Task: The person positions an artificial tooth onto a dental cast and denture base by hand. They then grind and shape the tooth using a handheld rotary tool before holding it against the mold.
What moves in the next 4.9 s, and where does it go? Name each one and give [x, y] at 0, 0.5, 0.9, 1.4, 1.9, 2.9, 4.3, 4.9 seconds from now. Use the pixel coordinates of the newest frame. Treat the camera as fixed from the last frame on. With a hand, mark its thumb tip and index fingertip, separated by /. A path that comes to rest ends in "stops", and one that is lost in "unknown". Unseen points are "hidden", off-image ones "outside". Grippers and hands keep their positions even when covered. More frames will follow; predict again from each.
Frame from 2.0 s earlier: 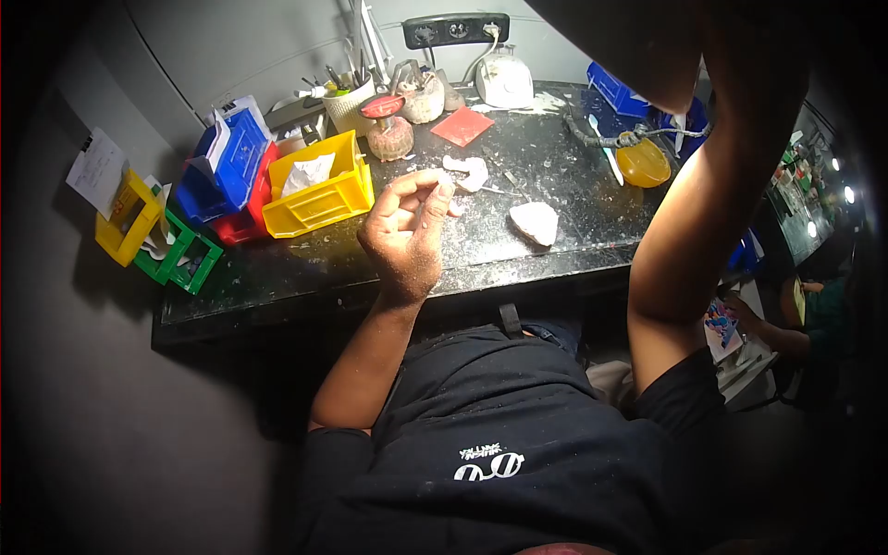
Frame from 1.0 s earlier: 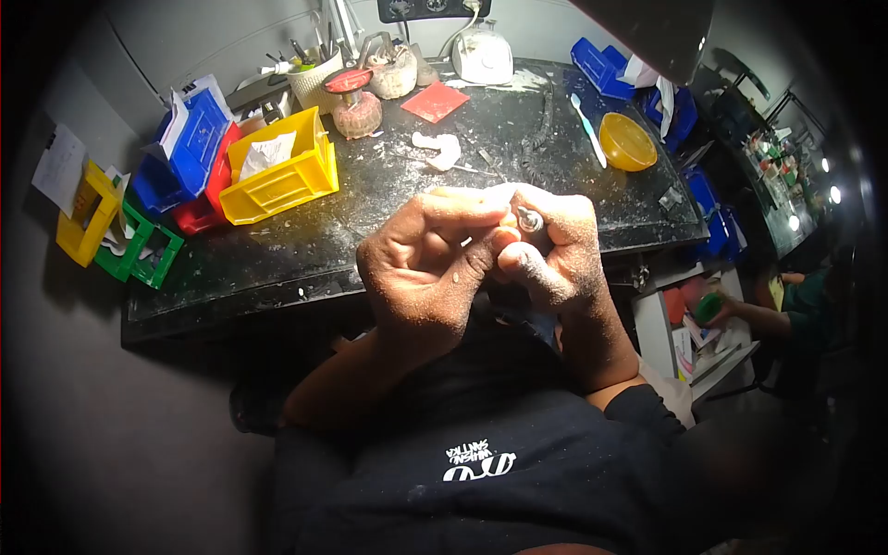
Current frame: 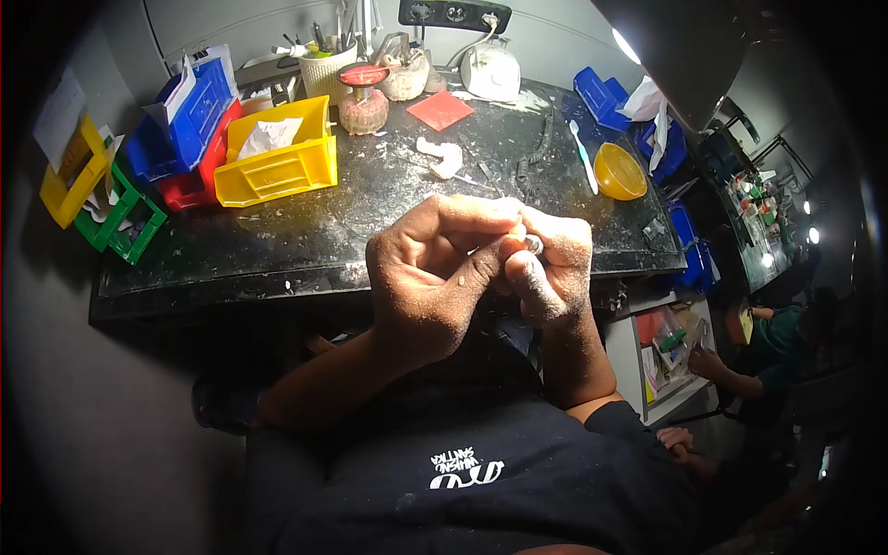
handheld rotary tool: [533, 244] [527, 234] [524, 234] [521, 237] [520, 241] [511, 239] [514, 228] [510, 232]
small artificial tooth: [519, 232] [510, 227] [506, 226] [504, 226] [501, 226] [486, 219] stops
right hand: [490, 260]/[506, 251] [484, 256]/[510, 248] [491, 246]/[506, 243] [488, 246]/[498, 242] [478, 255]/[507, 253] [467, 252]/[513, 255] [472, 243]/[514, 251] [472, 242]/[508, 250]

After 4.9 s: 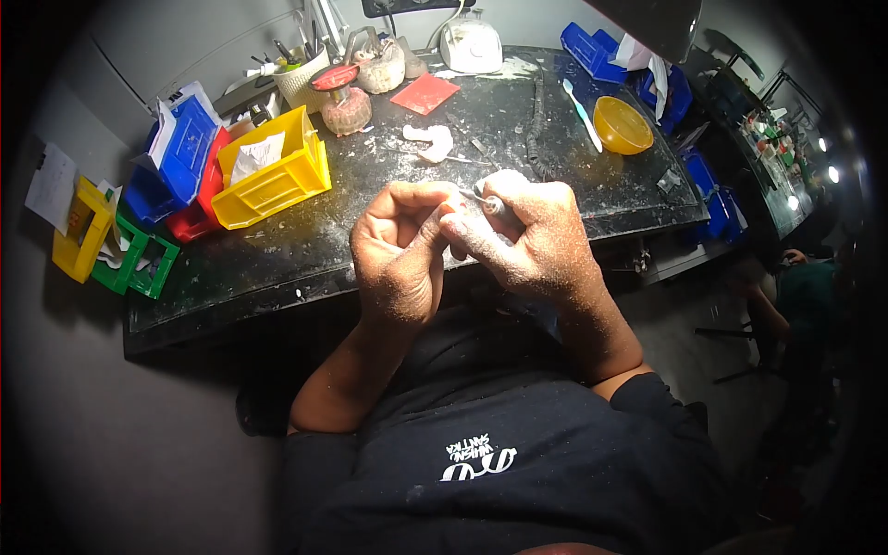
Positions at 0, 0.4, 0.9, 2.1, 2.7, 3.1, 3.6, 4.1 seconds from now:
handheld rotary tool: [497, 208] [497, 207] [514, 193] [497, 212] [495, 211] [496, 219] [514, 200] [517, 205]
left hand: [445, 212]/[440, 192] [444, 209]/[441, 192] [454, 213]/[448, 189] [445, 216]/[436, 208] [441, 209]/[445, 193] [441, 211]/[446, 194] [443, 210]/[451, 193] [450, 219]/[460, 192]
right hand: [457, 226]/[498, 227] [450, 227]/[507, 232] [470, 206]/[510, 216] [460, 231]/[503, 236] [455, 228]/[503, 234] [466, 226]/[489, 222] [482, 209]/[493, 212] [467, 216]/[502, 221]

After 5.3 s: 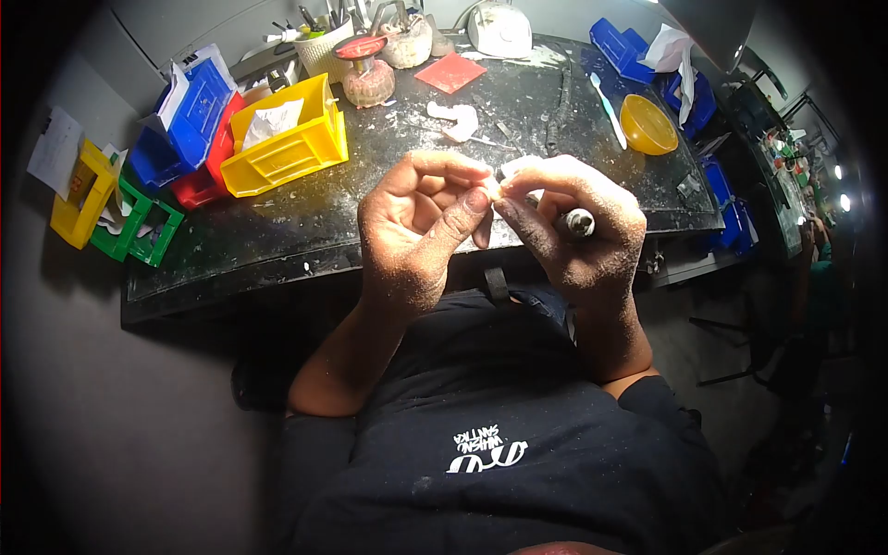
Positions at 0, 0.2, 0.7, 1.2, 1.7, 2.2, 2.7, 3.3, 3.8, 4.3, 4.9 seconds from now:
handheld rotary tool: [577, 223] [579, 224] [581, 225] [573, 223] [570, 217] [591, 194] [607, 184] [515, 236] [517, 241] [539, 234] [539, 230]
small artificial tooth: [493, 187] [498, 190] [495, 194] [493, 187] [497, 185] [528, 169] [546, 166] [467, 229] [472, 239] stops
horseshoe dental cast with pink denture base: [461, 119] [461, 119] [461, 119] [461, 119] [461, 119] [461, 119] [487, 147] [486, 272] [489, 279] [499, 277] [499, 278]
left hand: [479, 197]/[479, 172] [479, 201]/[485, 179] [474, 200]/[495, 185] [412, 193]/[495, 175] [445, 191]/[490, 171] [411, 123]/[394, 96] [474, 184]/[458, 114] [472, 301]/[460, 216] [472, 310]/[456, 220] [486, 321]/[460, 218] [487, 320]/[458, 220]
right hand: [506, 209]/[515, 189] [507, 210]/[517, 189] [508, 206]/[520, 193] [505, 206]/[514, 188] [504, 200]/[513, 181] [534, 184]/[541, 166] [549, 179]/[558, 162] [481, 247]/[487, 230] [483, 264]/[488, 235] [505, 250]/[497, 234] [508, 253]/[496, 238]

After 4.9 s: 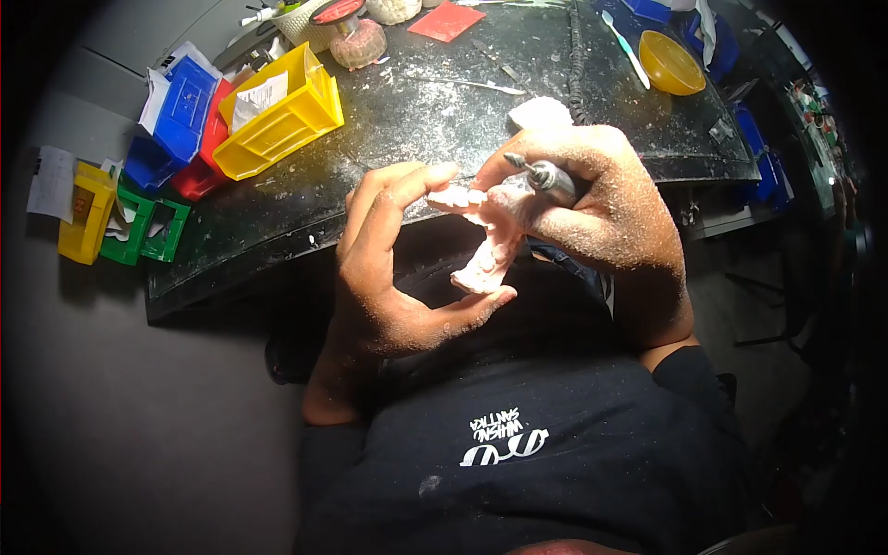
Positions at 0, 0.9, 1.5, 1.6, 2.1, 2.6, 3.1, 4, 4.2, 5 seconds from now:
handheld rotary tool: [549, 179] [537, 179] [534, 168] [532, 168] [517, 164] [566, 116] [538, 132] [497, 196] [495, 196] [489, 192]
small artificial tooth: [476, 197] [470, 196] [471, 201] [470, 202] [469, 188] [467, 173] [466, 157] [451, 191] stops
horseshoe dental cast with pink denture base: [494, 241] [488, 246] [490, 244] [491, 244] [491, 236] [402, 167] [393, 166] [374, 164] stops
left hand: [498, 286]/[450, 174] [494, 278]/[446, 174] [514, 293]/[446, 179] [516, 293]/[446, 178] [508, 278]/[445, 176] [418, 199]/[366, 140] [464, 190]/[447, 153] [452, 215]/[432, 182] stops
right hand: [513, 207]/[499, 191] [493, 212]/[491, 189] [489, 197]/[492, 203] [490, 200]/[491, 203] [480, 188]/[482, 189] [506, 125]/[494, 140] [479, 150]/[470, 168] [440, 247]/[502, 212] [434, 244]/[506, 216] [433, 236]/[509, 217]

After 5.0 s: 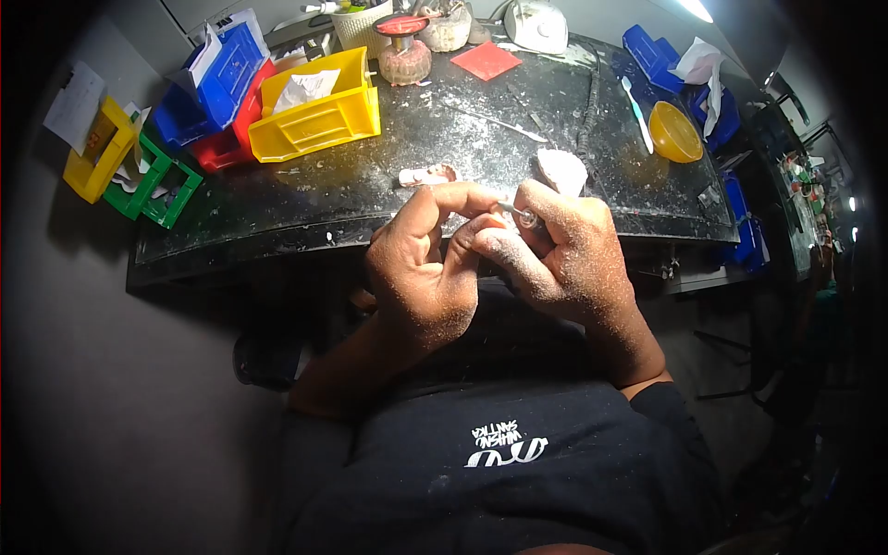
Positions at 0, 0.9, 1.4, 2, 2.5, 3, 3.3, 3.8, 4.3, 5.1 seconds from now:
small artificial tooth: [495, 210] [493, 207] [488, 207] [486, 207] [482, 208] stops
left hand: [497, 226]/[483, 199] [491, 213]/[487, 202] [485, 215]/[478, 205] [484, 211]/[479, 204] stops
right hand: [475, 248]/[537, 243] [473, 245]/[527, 240] [472, 243]/[527, 242] [471, 240]/[526, 242] [473, 238]/[524, 241] [470, 239]/[519, 242] [469, 238]/[519, 242] [472, 239]/[518, 239] [471, 237]/[513, 243] [470, 238]/[509, 239]

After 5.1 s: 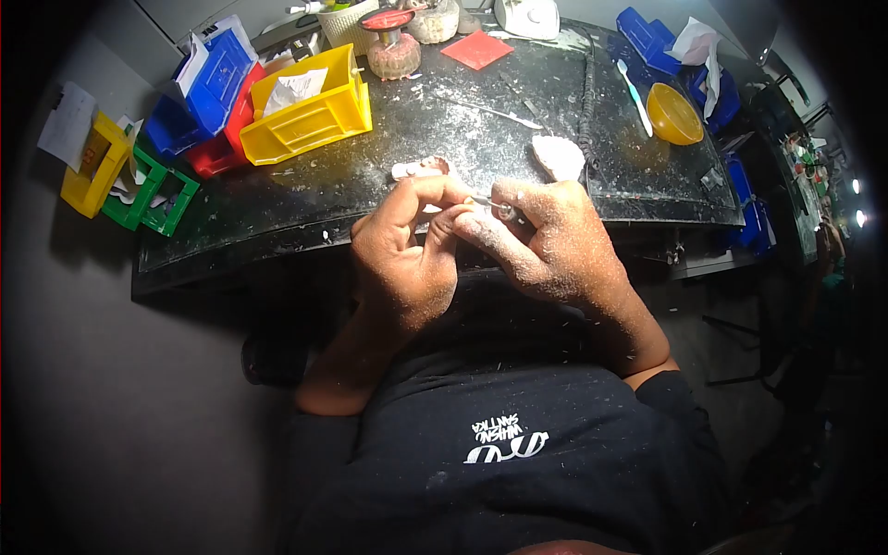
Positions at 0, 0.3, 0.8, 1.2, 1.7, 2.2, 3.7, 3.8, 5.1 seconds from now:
handheld rotary tool: [505, 211] [505, 209] [502, 209] [504, 211] [502, 212] [501, 214] [502, 214] [501, 220] [576, 101]
small artificial tooth: [468, 200] [467, 198] [465, 200] [465, 200] [464, 203] [465, 204] [464, 206] [468, 208] [446, 183]
left hand: [469, 202]/[461, 198] [469, 203]/[459, 198] [472, 201]/[460, 202] [470, 201]/[458, 200] [457, 198]/[451, 192] [465, 203]/[456, 197] [469, 210]/[462, 198] [467, 205]/[463, 198] [442, 191]/[447, 172]
right hand: [461, 231]/[503, 230] [461, 227]/[500, 226] [461, 228]/[502, 225] [461, 228]/[499, 224] [459, 231]/[485, 224] [460, 229]/[492, 223] [463, 237]/[502, 232] [464, 237]/[502, 231] [575, 108]/[576, 92]

